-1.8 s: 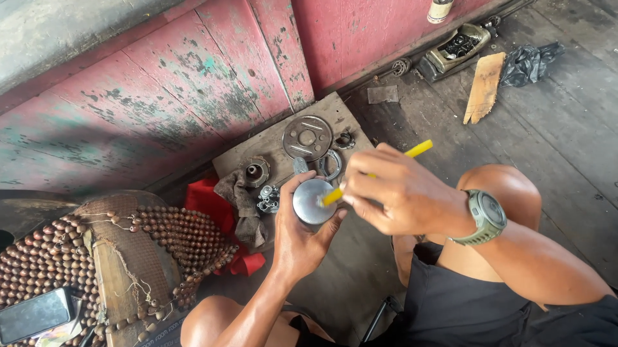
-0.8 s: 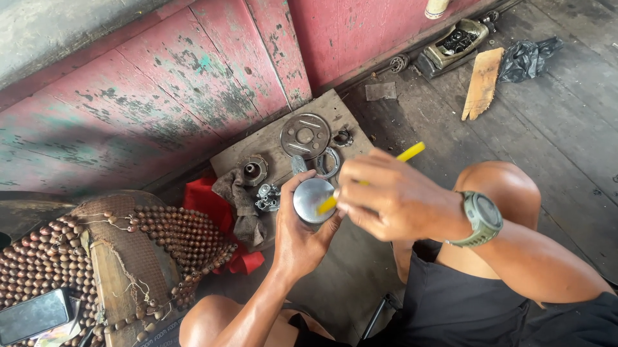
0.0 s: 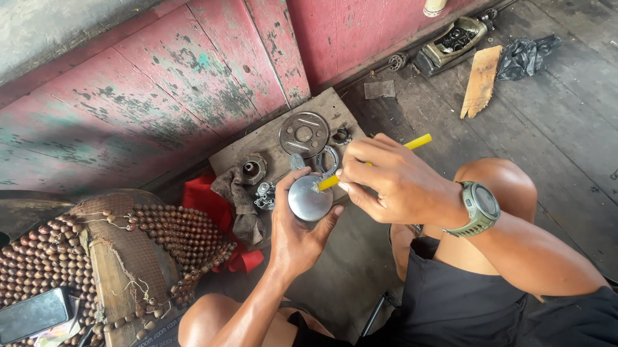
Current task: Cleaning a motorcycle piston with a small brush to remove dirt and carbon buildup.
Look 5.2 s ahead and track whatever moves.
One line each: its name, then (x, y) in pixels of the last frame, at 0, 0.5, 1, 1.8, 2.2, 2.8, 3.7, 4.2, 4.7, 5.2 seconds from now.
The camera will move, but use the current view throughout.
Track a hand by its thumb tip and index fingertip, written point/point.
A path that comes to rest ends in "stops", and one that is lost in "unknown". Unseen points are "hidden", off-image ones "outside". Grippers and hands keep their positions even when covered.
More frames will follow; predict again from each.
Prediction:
yellow toothbrush: (373, 162) (357, 192) (369, 169) (360, 189) (357, 191) (358, 193) (365, 175) (354, 191) (353, 186) (345, 190)
left hand: (342, 210)/(305, 169) (339, 211)/(308, 170) (342, 210)/(306, 170) (340, 211)/(309, 172) (342, 211)/(309, 172) (342, 211)/(308, 173) (341, 211)/(304, 172) (338, 213)/(302, 173) (334, 212)/(301, 177) (330, 215)/(296, 178)
right hand: (345, 180)/(355, 186) (334, 214)/(343, 225) (341, 186)/(350, 195) (333, 212)/(342, 217) (333, 215)/(336, 223) (333, 213)/(338, 221) (334, 192)/(345, 198) (328, 210)/(337, 217) (324, 206)/(332, 210) (318, 208)/(326, 215)

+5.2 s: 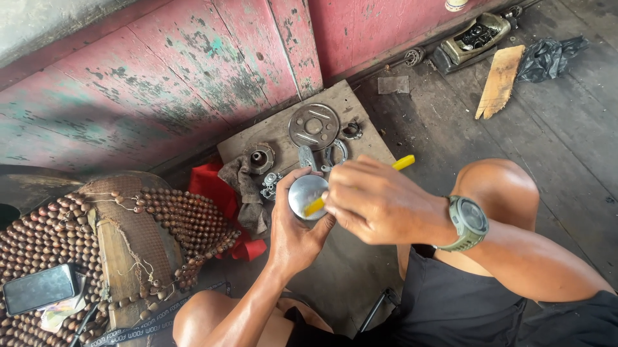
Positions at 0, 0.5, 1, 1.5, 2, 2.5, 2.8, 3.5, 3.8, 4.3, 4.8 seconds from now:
yellow toothbrush: (358, 186) (352, 186) (358, 178) (360, 176) (359, 178) (357, 177) (360, 170) (353, 178) (355, 172) (351, 184) (358, 169)
left hand: (339, 210)/(307, 170) (337, 211)/(304, 171) (335, 209)/(303, 171) (337, 210)/(303, 170) (337, 209)/(304, 170) (336, 210)/(301, 171) (337, 209)/(300, 169) stops
right hand: (329, 202)/(337, 210) (322, 206)/(330, 210) (328, 196)/(338, 202) (329, 194)/(341, 201) (329, 196)/(341, 203) (328, 197)/(335, 203) (330, 188)/(340, 196) (324, 199)/(338, 206) (326, 190)/(339, 196) (322, 204)/(336, 209) (328, 186)/(340, 194)

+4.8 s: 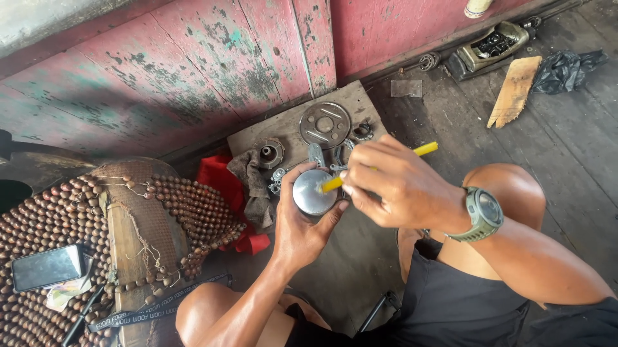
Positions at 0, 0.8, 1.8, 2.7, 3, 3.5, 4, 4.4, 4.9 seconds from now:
yellow toothbrush: (378, 167) (366, 190) (369, 182) (377, 168) (374, 175) (373, 175) (371, 179) (377, 167) (374, 176)
right hand: (347, 182)/(358, 190) (338, 208)/(350, 217) (340, 201)/(354, 209) (347, 182)/(359, 192) (344, 194)/(354, 201) (343, 192)/(357, 201) (342, 197)/(354, 205) (346, 182)/(359, 190) (342, 193)/(355, 201)

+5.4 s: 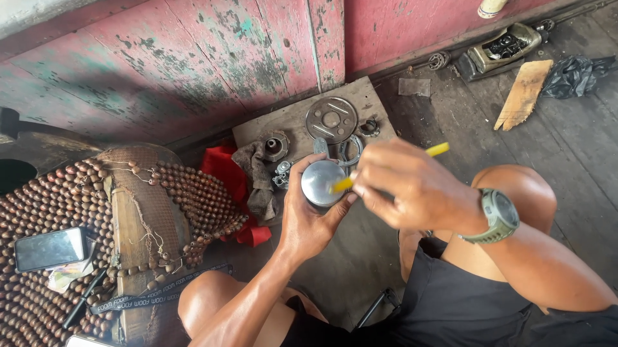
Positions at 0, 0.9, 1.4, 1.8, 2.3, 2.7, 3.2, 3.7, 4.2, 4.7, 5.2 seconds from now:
silver metal piston: (323, 184) (322, 184) (322, 183) (321, 185) (333, 190) (334, 188) (335, 188) (347, 183) (370, 180) (387, 178) (404, 181)
yellow toothbrush: (388, 168) (383, 179) (395, 162) (385, 169) (393, 158) (394, 164) (393, 163) (414, 158) (452, 148) (461, 162) (496, 153)
left hand: (357, 199)/(324, 156) (354, 198)/(322, 155) (358, 198)/(317, 153) (359, 198)/(319, 153) (303, 174)/(331, 152) (303, 172)/(337, 149) (303, 169)/(336, 151) (314, 165)/(347, 148) (338, 160)/(370, 147) (359, 155)/(389, 145) (379, 152)/(410, 152)
right hand: (355, 185)/(369, 191) (352, 195)/(370, 204) (360, 174)/(374, 184) (351, 183)/(363, 193) (361, 170)/(369, 176) (359, 180)/(371, 186) (361, 180)/(370, 188) (380, 173)/(396, 184) (416, 165)/(427, 174) (425, 173)/(443, 188) (455, 161)/(467, 175)

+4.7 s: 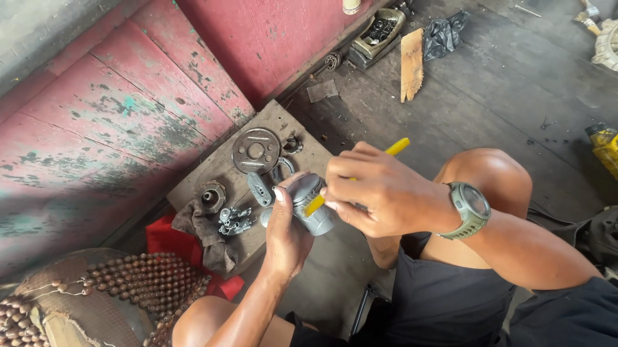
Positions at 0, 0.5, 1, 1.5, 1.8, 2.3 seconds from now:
silver metal piston: (311, 203) (325, 203) (330, 200) (332, 196) (329, 197) (322, 201)
yellow toothbrush: (355, 177) (380, 161) (369, 180) (385, 161) (381, 161) (367, 173)
left hand: (275, 192)/(306, 171) (290, 185)/(324, 172) (302, 183)/(334, 171) (301, 178)/(334, 166) (298, 179)/(332, 168) (289, 184)/(324, 171)
right hand: (328, 198)/(348, 207) (349, 178)/(364, 188) (344, 195)/(360, 204) (354, 181)/(368, 189) (351, 179)/(363, 185) (334, 194)/(349, 198)

